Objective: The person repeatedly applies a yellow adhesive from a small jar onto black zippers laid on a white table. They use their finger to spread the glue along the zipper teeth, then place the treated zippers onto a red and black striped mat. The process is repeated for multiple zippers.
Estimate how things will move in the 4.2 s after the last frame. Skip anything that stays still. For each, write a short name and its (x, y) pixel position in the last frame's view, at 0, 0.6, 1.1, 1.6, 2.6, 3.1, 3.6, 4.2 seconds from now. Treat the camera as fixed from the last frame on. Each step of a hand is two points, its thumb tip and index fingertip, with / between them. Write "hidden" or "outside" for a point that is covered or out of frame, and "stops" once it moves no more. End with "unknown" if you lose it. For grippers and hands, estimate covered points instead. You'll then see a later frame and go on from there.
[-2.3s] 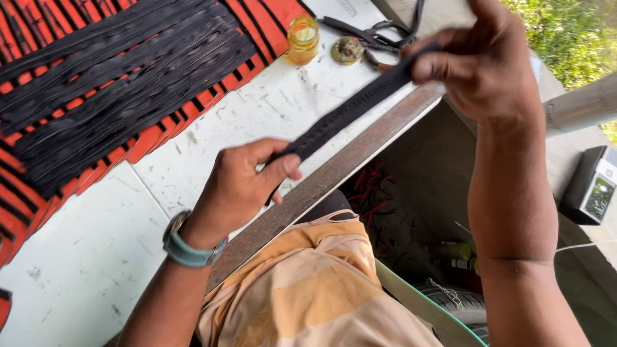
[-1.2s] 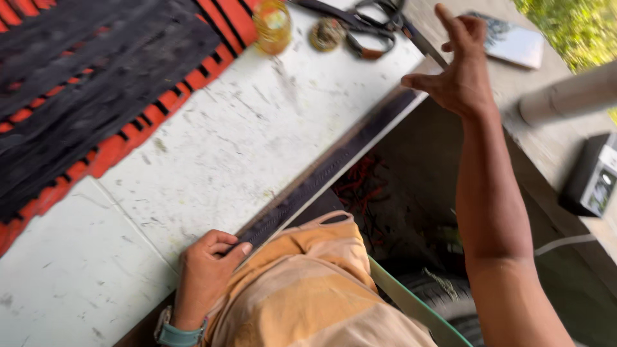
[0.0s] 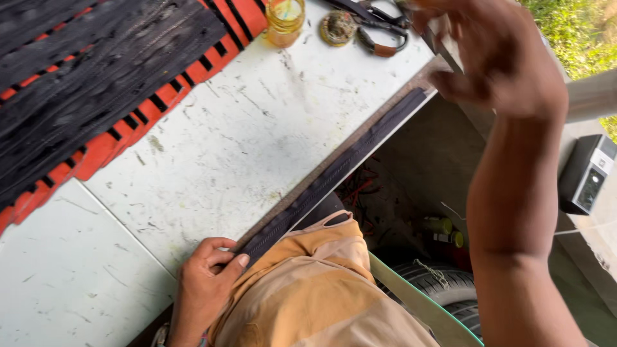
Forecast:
black zipper: (330, 178) (337, 174) (336, 176) (340, 178) (335, 173) (321, 189) (323, 175) (330, 175)
left hand: (244, 258)/(235, 246) (243, 259)/(231, 246) (245, 262)/(232, 246) (249, 264)/(238, 248) (248, 260)/(234, 245) (242, 253)/(232, 240) (235, 252)/(220, 239) (242, 256)/(225, 238)

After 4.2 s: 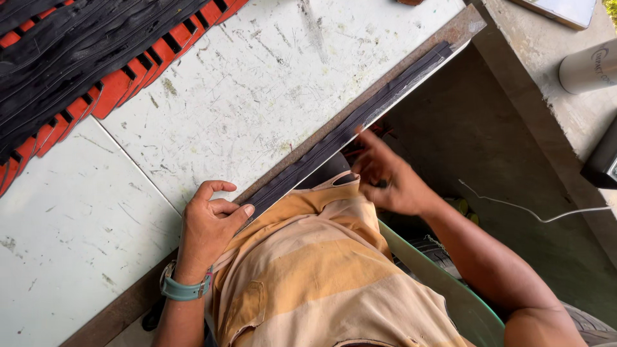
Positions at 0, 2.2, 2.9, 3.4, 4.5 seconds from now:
black zipper: (342, 132) (332, 146) (344, 137) (338, 138) outside
left hand: (249, 208)/(234, 190) (243, 213)/(226, 193) (244, 213)/(227, 193) (243, 214)/(227, 193) (350, 124)/outside
right hand: (362, 191)/(357, 126) (313, 41)/outside (324, 220)/(304, 179) (297, 238)/(275, 206) outside

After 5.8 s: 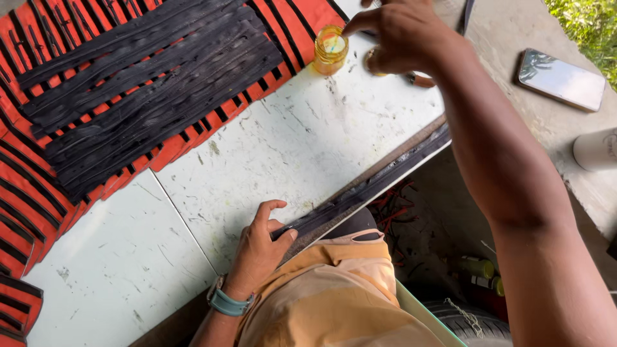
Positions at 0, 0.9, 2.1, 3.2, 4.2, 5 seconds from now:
black zipper: (371, 188) (370, 181) (375, 179) (372, 180) (357, 188) (371, 180)
left hand: (293, 231)/(282, 202) (290, 228)/(280, 208) (286, 234)/(275, 215) (285, 239)/(272, 218) (268, 233)/(264, 227) (275, 243)/(265, 231)

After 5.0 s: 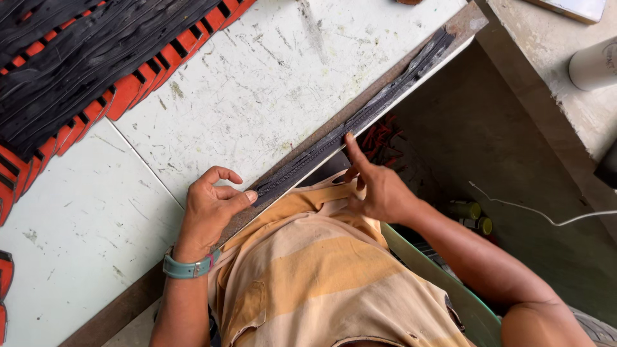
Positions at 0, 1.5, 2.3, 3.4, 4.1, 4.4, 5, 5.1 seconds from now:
black zipper: (357, 122) (345, 123) (350, 126) (347, 119) stops
left hand: (254, 193)/(244, 181) (254, 195)/(236, 177) (256, 200)/(239, 181) (250, 189)/(233, 173) stops
right hand: (353, 199)/(355, 132) (339, 50)/outside (322, 202)/(304, 167) outside (338, 208)/(335, 137) (327, 222)/(302, 158) (306, 208)/(279, 184) (306, 207)/(283, 179)

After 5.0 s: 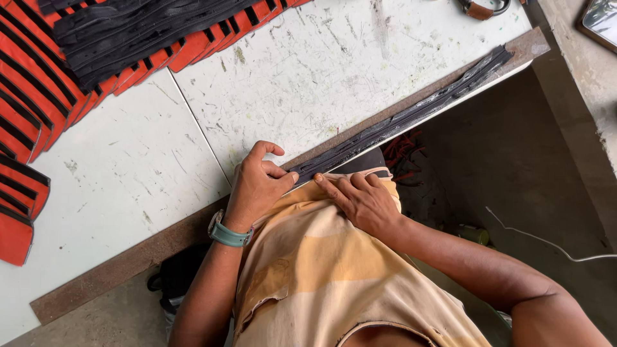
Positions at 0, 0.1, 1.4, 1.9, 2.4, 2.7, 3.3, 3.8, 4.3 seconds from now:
black zipper: (400, 120) (403, 121) (405, 120) (399, 122) (400, 124) (398, 136) (381, 37) outside outside
left hand: (295, 176)/(280, 155) (296, 175)/(281, 156) (298, 174)/(285, 153) (295, 174)/(282, 155) (297, 178)/(286, 153) (294, 175)/(281, 154) (195, 127)/(177, 105) (50, 3)/outside outside
right hand: (342, 201)/(326, 172) (341, 201)/(328, 169) (343, 211)/(325, 179) (376, 180)/(364, 151) (531, 62)/(530, 9) (522, 77)/(532, 36) outside outside outside

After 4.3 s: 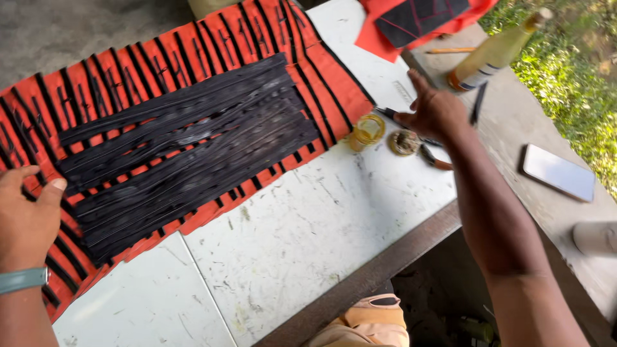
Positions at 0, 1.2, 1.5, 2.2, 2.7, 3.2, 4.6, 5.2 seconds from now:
black zipper: hidden (471, 80) (460, 74) (459, 106) (449, 103) (435, 106) (297, 219) (236, 214)
left hand: (62, 184)/(39, 177) outside outside (427, 33)/outside (415, 25)/outside (390, 38)/outside (153, 268)/(126, 259) (93, 272)/(62, 276)
right hand: (401, 117)/(412, 71) (492, 192)/(509, 127) (514, 196)/(514, 152) (547, 187)/(561, 155) (538, 182)/(549, 152) (530, 178)/(541, 147) (409, 179)/(416, 152) (336, 169)/(347, 155)

